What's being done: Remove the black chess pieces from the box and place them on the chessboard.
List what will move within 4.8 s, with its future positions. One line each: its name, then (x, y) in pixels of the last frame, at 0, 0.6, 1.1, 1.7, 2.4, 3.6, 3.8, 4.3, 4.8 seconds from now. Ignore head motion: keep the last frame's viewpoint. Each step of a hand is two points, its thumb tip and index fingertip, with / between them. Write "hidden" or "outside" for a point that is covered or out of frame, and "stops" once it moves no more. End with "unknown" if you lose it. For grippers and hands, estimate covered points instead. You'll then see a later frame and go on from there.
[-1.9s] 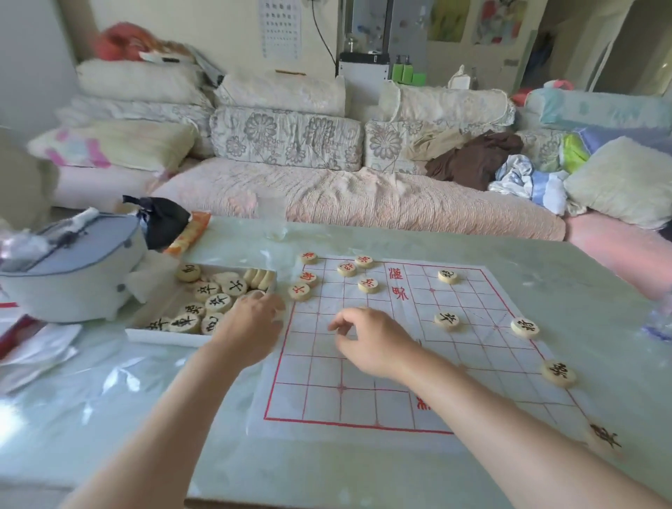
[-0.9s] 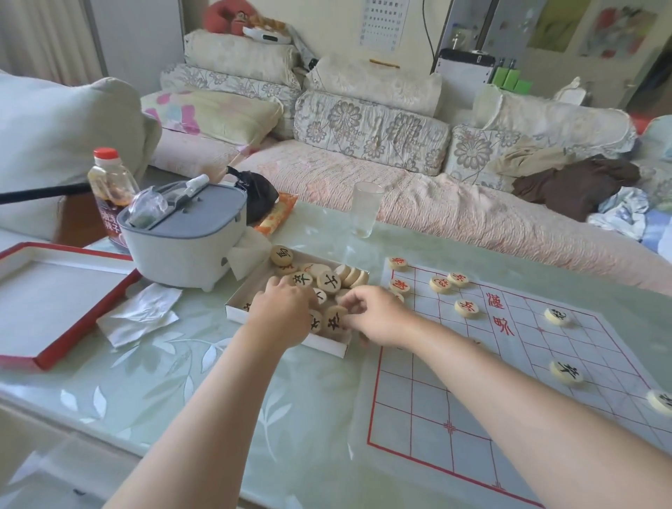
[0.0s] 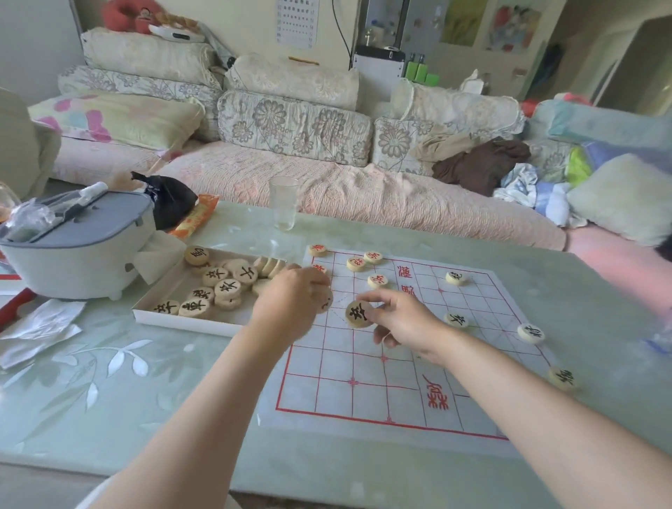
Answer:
black 卒 soldier piece: (359, 313) (489, 355) (483, 368) stops
black 炮 cannon piece: (347, 342) (431, 363) (427, 363) (476, 352) (530, 401) hidden hidden hidden hidden
black 士 advisor piece: (246, 273) (246, 273) (246, 273) (246, 273) (246, 273) (246, 273) (249, 273) (252, 268) (345, 274)
black 卒 soldier piece: (228, 288) (228, 288) (228, 288) (228, 288) (228, 288) (239, 285) (230, 287) (234, 289) (311, 277)
left hand: (319, 286)/(328, 278) (432, 341)/(441, 338) (438, 378)/(432, 348) (491, 367)/(476, 342) (490, 380)/(500, 359) (242, 287)/(243, 269) (220, 289)/(222, 266) (241, 287)/(233, 273) (320, 286)/(310, 263)
right hand: (363, 309)/(356, 299) (489, 343)/(486, 344) (478, 378)/(477, 353) (488, 355)/(482, 342) (526, 412)/(521, 384) (269, 289)/(267, 276) (257, 281)/(243, 257) (247, 276)/(239, 254) (335, 280)/(341, 256)

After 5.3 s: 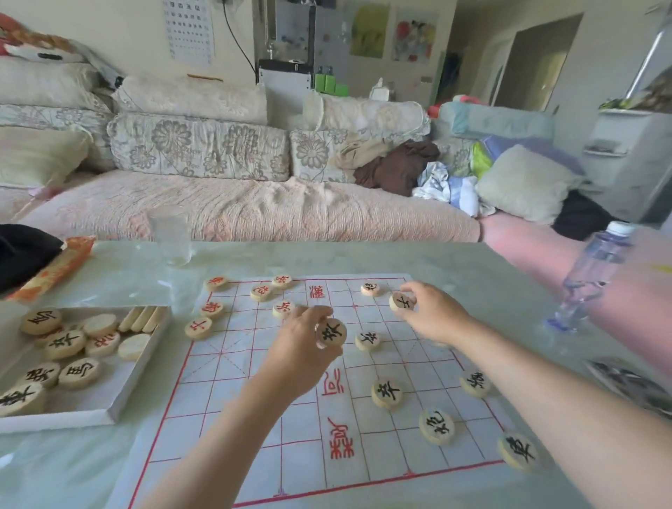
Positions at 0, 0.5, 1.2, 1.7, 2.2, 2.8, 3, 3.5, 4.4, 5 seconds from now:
black 士 advisor piece: (403, 301) (434, 315) hidden hidden hidden (430, 316) stops
black 卒 soldier piece: (331, 332) (395, 320) (376, 301) (373, 290) (354, 302) stops
black 馬 horse piece: (79, 372) (79, 372) (79, 372) (79, 372) (79, 372) (79, 372) (79, 372) (79, 371) (241, 359) (397, 356)
black 車 chariot piece: (19, 398) (19, 398) (19, 398) (19, 398) (19, 398) (19, 398) (22, 397) (30, 396) (176, 344) (325, 358)
left hand: (342, 346)/(333, 310) (403, 334)/(396, 303) (385, 307)/(376, 292) (345, 319)/(347, 301) (345, 331)/(342, 311) (163, 337)/(169, 321) (71, 356)/(85, 337) outside/(28, 363) (189, 359)/(190, 328) (321, 358)/(328, 337)
right hand: (395, 309)/(398, 292) (424, 315)/(435, 312) (380, 303)/(377, 294) (368, 298)/(370, 290) (351, 301)/(355, 300) (203, 311)/(197, 313) (124, 338)/(113, 336) (53, 378)/(78, 365) (219, 374)/(230, 349) (384, 367)/(386, 342)

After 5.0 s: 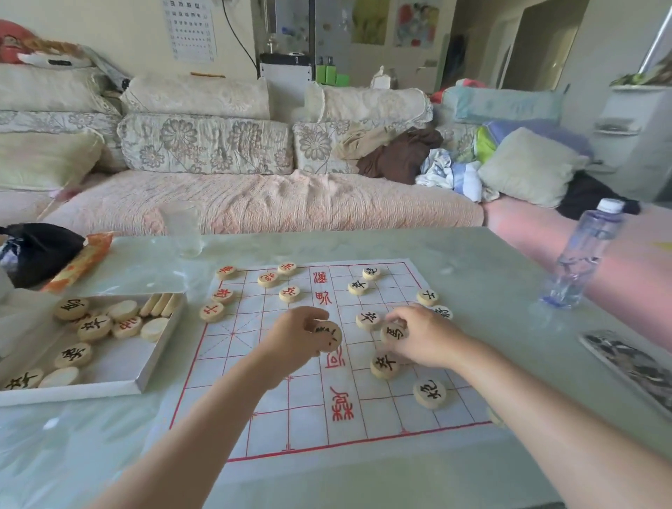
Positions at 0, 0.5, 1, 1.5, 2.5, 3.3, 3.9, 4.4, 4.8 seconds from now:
black 馬 horse piece: (395, 333) (419, 340) (419, 340) (419, 340) (422, 337) (416, 270) stops
black 車 chariot piece: (327, 334) (398, 308) (410, 269) (409, 255) (406, 261) stops
left hand: (322, 334)/(329, 315) (395, 304)/(390, 294) (394, 268)/(394, 269) (379, 269)/(382, 272) (390, 287)/(392, 280) (406, 298)/(403, 286) (341, 290)/(341, 283) (142, 326)/(149, 310) (28, 370)/(42, 340)
right hand: (382, 341)/(384, 320) (411, 328)/(407, 296) (404, 279)/(406, 257) (403, 258)/(409, 252) (429, 349)/(413, 327) (410, 277)/(414, 268) (344, 269)/(343, 266) (180, 309)/(175, 302) (67, 356)/(44, 341)

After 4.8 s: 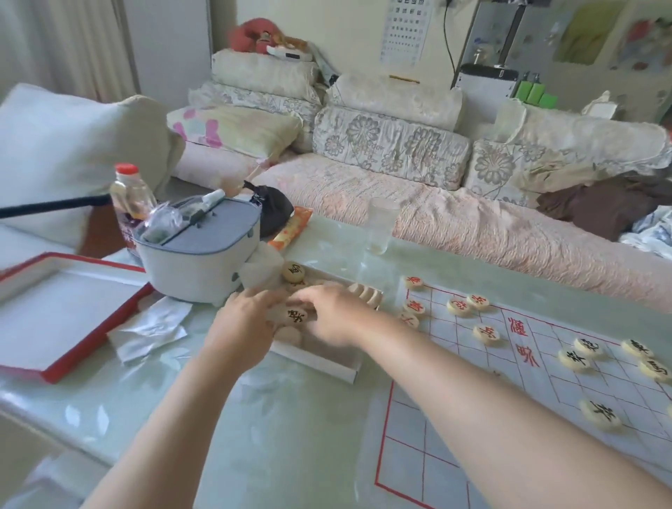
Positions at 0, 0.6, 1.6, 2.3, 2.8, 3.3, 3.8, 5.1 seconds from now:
black 象 elephant piece: (296, 315) (273, 289) (303, 284) (503, 328) (512, 327) (543, 335) (619, 390) outside
black 卒 soldier piece: (263, 326) (263, 326) (343, 309) (572, 341) (555, 318) stops
left hand: (271, 319)/(283, 296) (268, 284)/(260, 273) (288, 281)/(301, 264) (489, 324)/(494, 313) (499, 317)/(508, 311) (532, 328)/(529, 321) (615, 375)/(607, 371) outside
right hand: (300, 320)/(284, 298) (263, 301)/(262, 256) (330, 318)/(332, 300) (564, 342)/(569, 337) (547, 315)/(557, 316) (554, 313)/(547, 317) (614, 383)/(616, 366) outside

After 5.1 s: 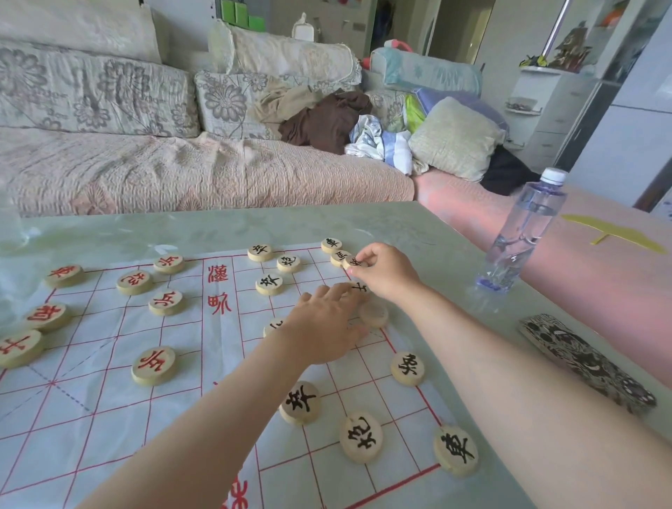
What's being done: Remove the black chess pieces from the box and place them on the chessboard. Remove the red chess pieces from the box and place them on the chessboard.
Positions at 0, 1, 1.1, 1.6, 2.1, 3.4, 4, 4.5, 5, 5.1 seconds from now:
black 卒 soldier piece: outside outside outside hidden hidden outside outside (23, 440) (58, 450) (74, 440)
red 兵 soldier piece: outside outside outside hidden hidden outside outside (108, 393) (128, 463) (116, 470)
left hand: (368, 321)/(370, 287) (192, 297)/(195, 275) (137, 308)/(140, 281) outside outside outside outside outside/(22, 417) (20, 445)/(58, 422) (35, 440)/(65, 409)
right hand: (347, 269)/(357, 262) (227, 289)/(222, 287) (180, 302)/(172, 299) outside outside outside outside (64, 421)/(98, 373) (91, 492)/(113, 418) (84, 484)/(99, 396)

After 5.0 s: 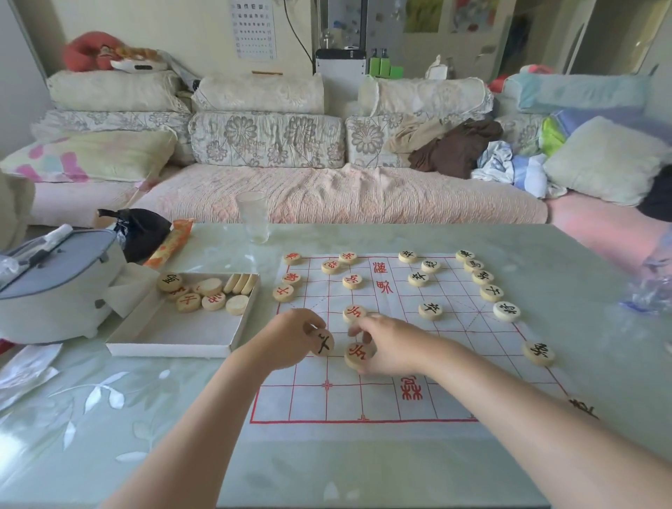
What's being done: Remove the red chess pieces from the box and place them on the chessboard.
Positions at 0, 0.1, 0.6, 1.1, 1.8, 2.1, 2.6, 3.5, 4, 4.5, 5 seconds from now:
black 卒 soldier piece: (321, 341) (330, 337) (374, 324) (428, 326) (484, 392) (485, 414) (486, 416) hidden hidden hidden hidden
black 士 advisor piece: (210, 285) (210, 285) (210, 285) (210, 285) (210, 285) (210, 285) (210, 285) (210, 285) (193, 301) (194, 295) (186, 300)
left hand: (314, 330)/(324, 326) (321, 329)/(329, 319) (364, 315)/(369, 312) (412, 320)/(415, 317) (435, 364)/(457, 350) (439, 366)/(457, 349) (375, 318)/(377, 314) (203, 309)/(206, 293) (185, 304)/(185, 286) (196, 302)/(185, 278) (185, 306)/(175, 283)
right hand: (348, 359)/(348, 331) (348, 353)/(345, 316) (372, 335)/(369, 307) (415, 336)/(411, 312) (483, 411)/(475, 379) (481, 422)/(477, 402) (419, 353)/(419, 353) (226, 291)/(219, 273) (189, 285)/(198, 280) (195, 279)/(195, 275) (198, 306)/(202, 298)

